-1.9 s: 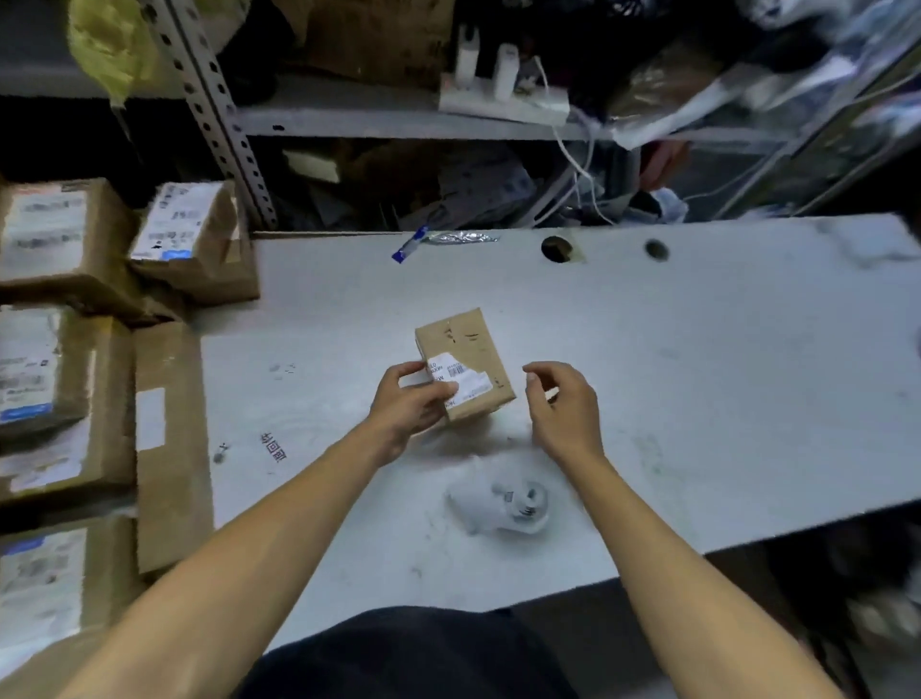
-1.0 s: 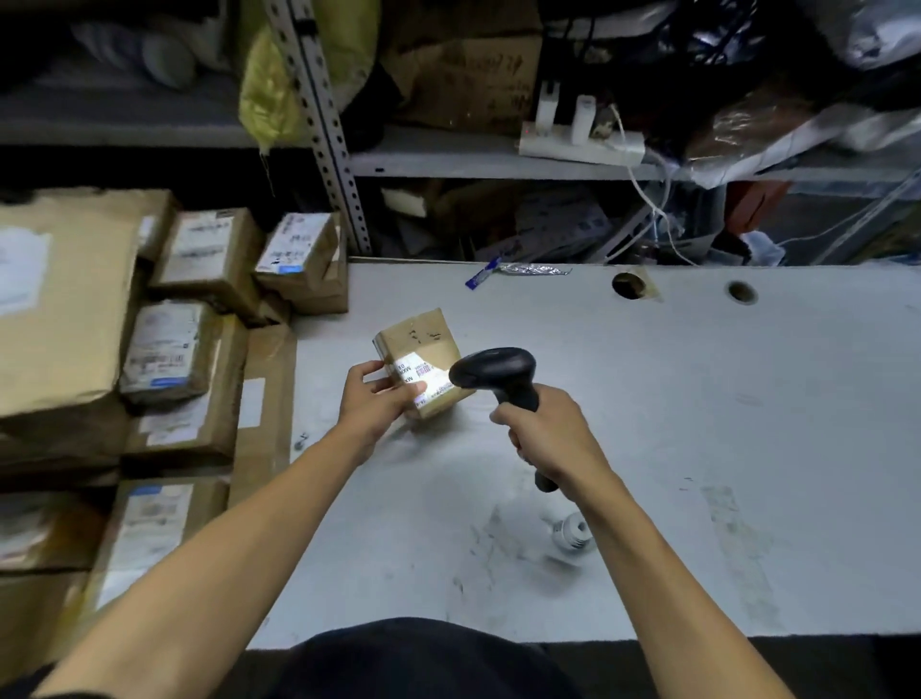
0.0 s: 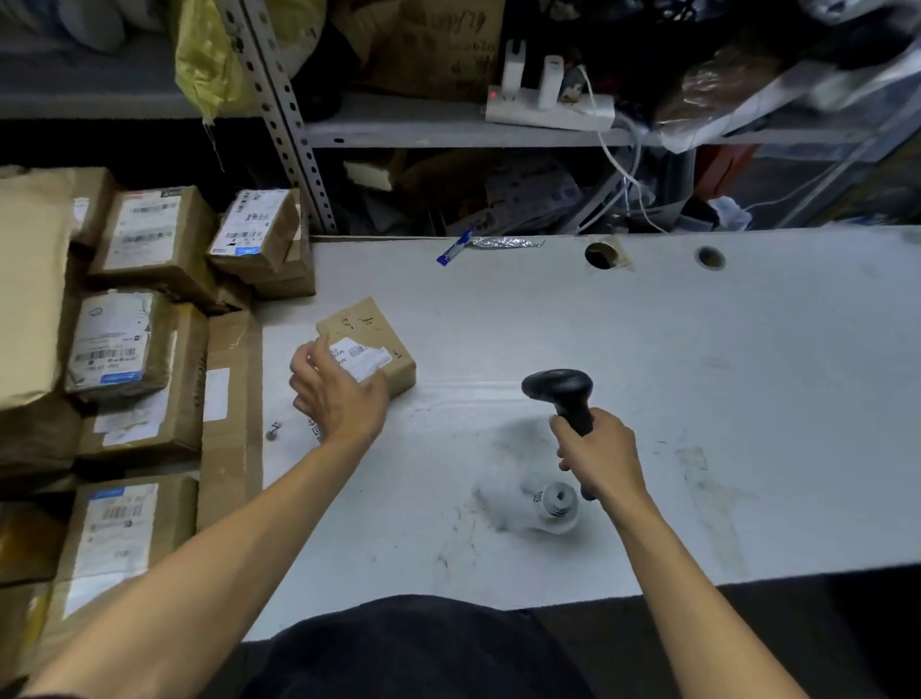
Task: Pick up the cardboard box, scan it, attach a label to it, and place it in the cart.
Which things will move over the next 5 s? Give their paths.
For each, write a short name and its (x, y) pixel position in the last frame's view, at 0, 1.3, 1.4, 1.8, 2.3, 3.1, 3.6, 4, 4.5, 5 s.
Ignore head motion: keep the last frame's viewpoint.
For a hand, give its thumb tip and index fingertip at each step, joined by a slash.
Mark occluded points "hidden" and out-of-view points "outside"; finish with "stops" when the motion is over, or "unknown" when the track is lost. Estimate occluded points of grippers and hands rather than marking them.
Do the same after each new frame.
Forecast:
small brown cardboard box with handwriting: (367, 350) (368, 349) (368, 349) (368, 349) (368, 349) (368, 349) (368, 349) (368, 349) (424, 371) (737, 548)
black handheld barcode scanner: (568, 405) (628, 482) stops
roll of white labels with trailing backing paper: (555, 503) (499, 444) (497, 438) (484, 428) (482, 435) (484, 470) stops
white sticker label with black characters: hidden (498, 437) (496, 430) (484, 420) (481, 430) (408, 406) (343, 389) (341, 324) (415, 351) (762, 528)
left hand: (380, 373)/(328, 339) (478, 433)/(468, 409) (493, 443)/(487, 424) (484, 441)/(479, 419) (457, 418)/(467, 430) (395, 410)/(405, 394) (357, 404)/(354, 346) (344, 336)/(330, 316) (385, 353)/(397, 343) (716, 503)/(727, 486)
right hand: (562, 422)/(567, 441) (503, 445)/(492, 443) (496, 440)/(485, 435) (489, 429)/(483, 423) (474, 425)/(475, 420) (424, 383)/(423, 363) (361, 383)/(362, 378) (362, 324)/(372, 318) (454, 370)/(435, 348) (799, 585)/(809, 551)

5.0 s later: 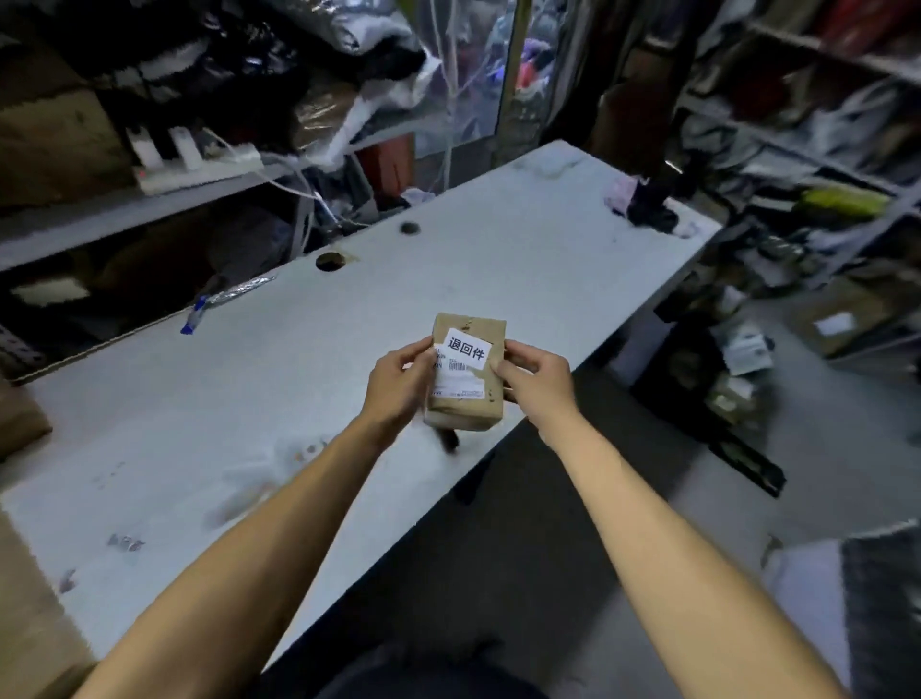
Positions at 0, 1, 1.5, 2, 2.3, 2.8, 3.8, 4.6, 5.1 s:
small brown cardboard box with handwriting: (466, 370) outside outside outside outside outside hidden hidden hidden
white sticker label with black characters: (465, 347) outside outside outside outside outside hidden hidden hidden
left hand: (431, 349)/(440, 339) outside outside outside outside outside (511, 620)/(483, 586) (70, 499)/(61, 498) outside
right hand: (495, 363)/(491, 342) outside outside outside outside outside (605, 503)/(583, 482) (213, 403)/(204, 395) outside

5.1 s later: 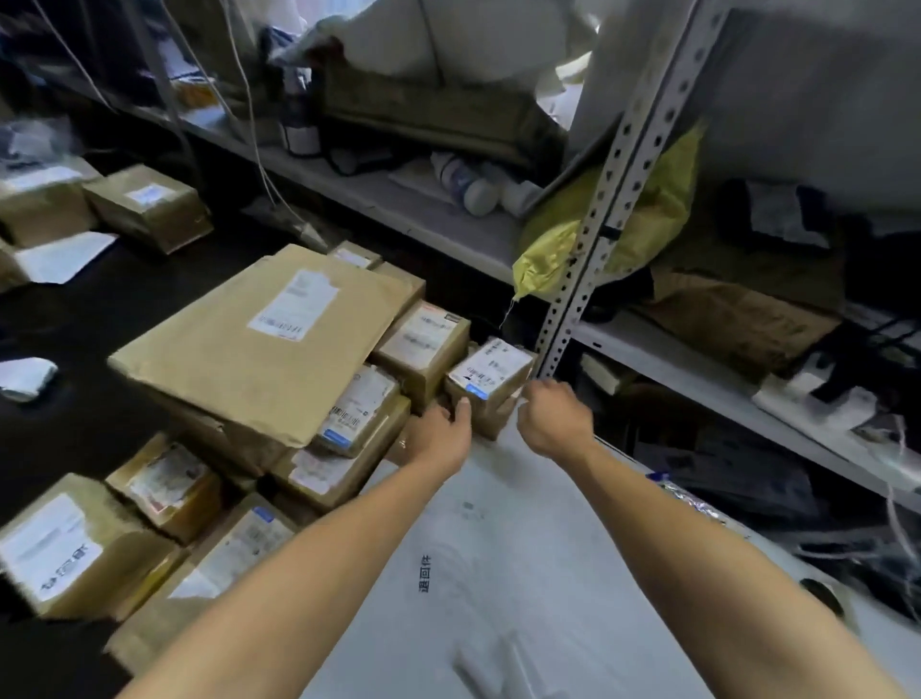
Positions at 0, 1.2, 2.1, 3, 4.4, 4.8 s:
small cardboard box with blue-and-white shipping label: (491, 375) outside outside (591, 632) (579, 632) (579, 632)
left hand: (464, 397)/(452, 418) outside/(660, 694) outside/(668, 668) (586, 646)/(570, 597) outside outside
right hand: (527, 402)/(530, 389) outside outside outside outside outside

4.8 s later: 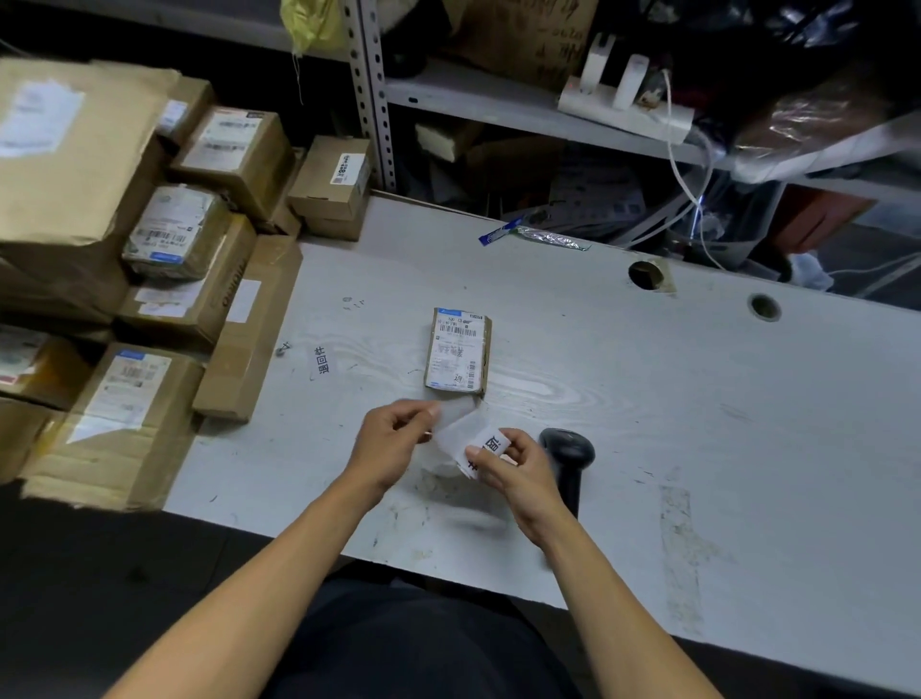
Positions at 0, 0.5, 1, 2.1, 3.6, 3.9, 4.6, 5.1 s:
roll of white labels with trailing backing paper: (486, 450) (480, 487) stops
small cardboard box with blue-and-white shipping label: (458, 352) (458, 352) (458, 352) (659, 599) hidden outside outside outside
white sticker label with black characters: (488, 445) (435, 421) (441, 361) (640, 607) hidden hidden outside outside
left hand: (432, 410)/(443, 405) (417, 406)/(434, 415) (435, 367)/(430, 338) (593, 599)/(618, 555) outside outside outside outside
right hand: (467, 453)/(483, 438) (464, 407)/(470, 383) (448, 364)/(457, 369) (688, 659)/(706, 643) unknown

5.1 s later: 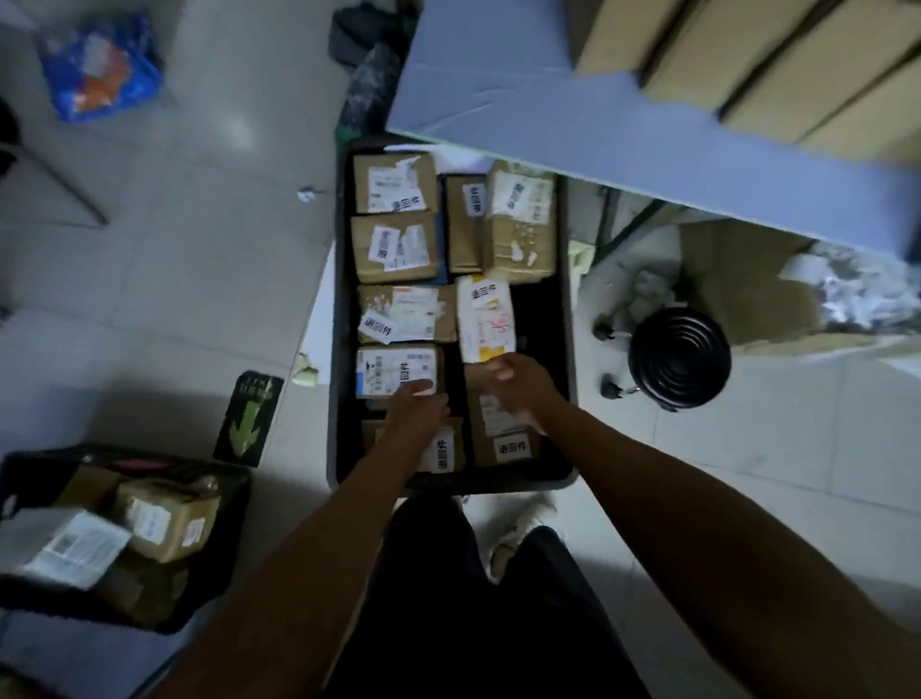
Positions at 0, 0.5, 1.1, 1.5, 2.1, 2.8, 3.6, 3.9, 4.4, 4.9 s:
left hand: (452, 396)/(436, 387) (864, 604)/(887, 563) outside outside outside outside outside outside outside outside
right hand: (492, 381)/(488, 376) outside outside outside outside outside outside outside outside outside

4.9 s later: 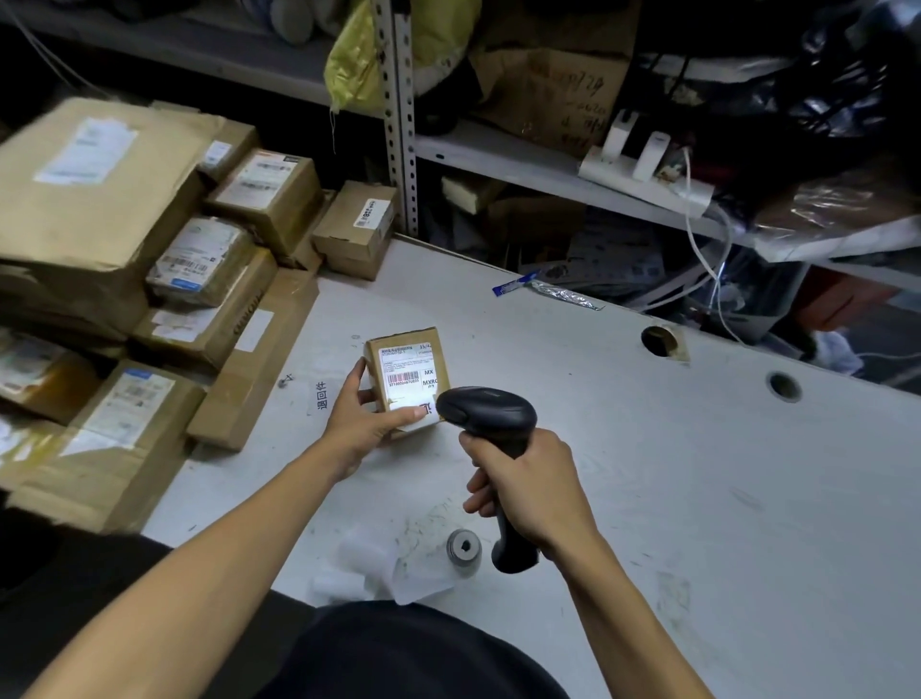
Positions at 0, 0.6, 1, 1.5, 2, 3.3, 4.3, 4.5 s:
black handheld barcode scanner: (498, 435) (509, 440) (506, 439) (503, 437) (502, 444) (541, 514) stops
roll of white labels with trailing backing paper: (462, 549) (462, 549) (462, 549) (462, 549) (462, 549) (462, 549) (424, 415) (420, 416)
small tan cardboard box with white barcode label: (409, 379) (415, 384) (412, 385) (409, 388) (409, 390) (426, 422) (423, 403) (423, 403)
left hand: (423, 415)/(374, 356) (428, 417)/(381, 360) (421, 418)/(375, 362) (416, 422)/(373, 368) (417, 421)/(372, 367) (417, 439)/(406, 420) (409, 418)/(409, 394) (400, 411)/(402, 392)
right hand: (466, 439)/(470, 468) (479, 444)/(483, 479) (476, 446)/(483, 481) (474, 443)/(480, 479) (474, 451)/(481, 484) (477, 581)/(458, 512) (426, 400)/(417, 407) (423, 407)/(415, 400)

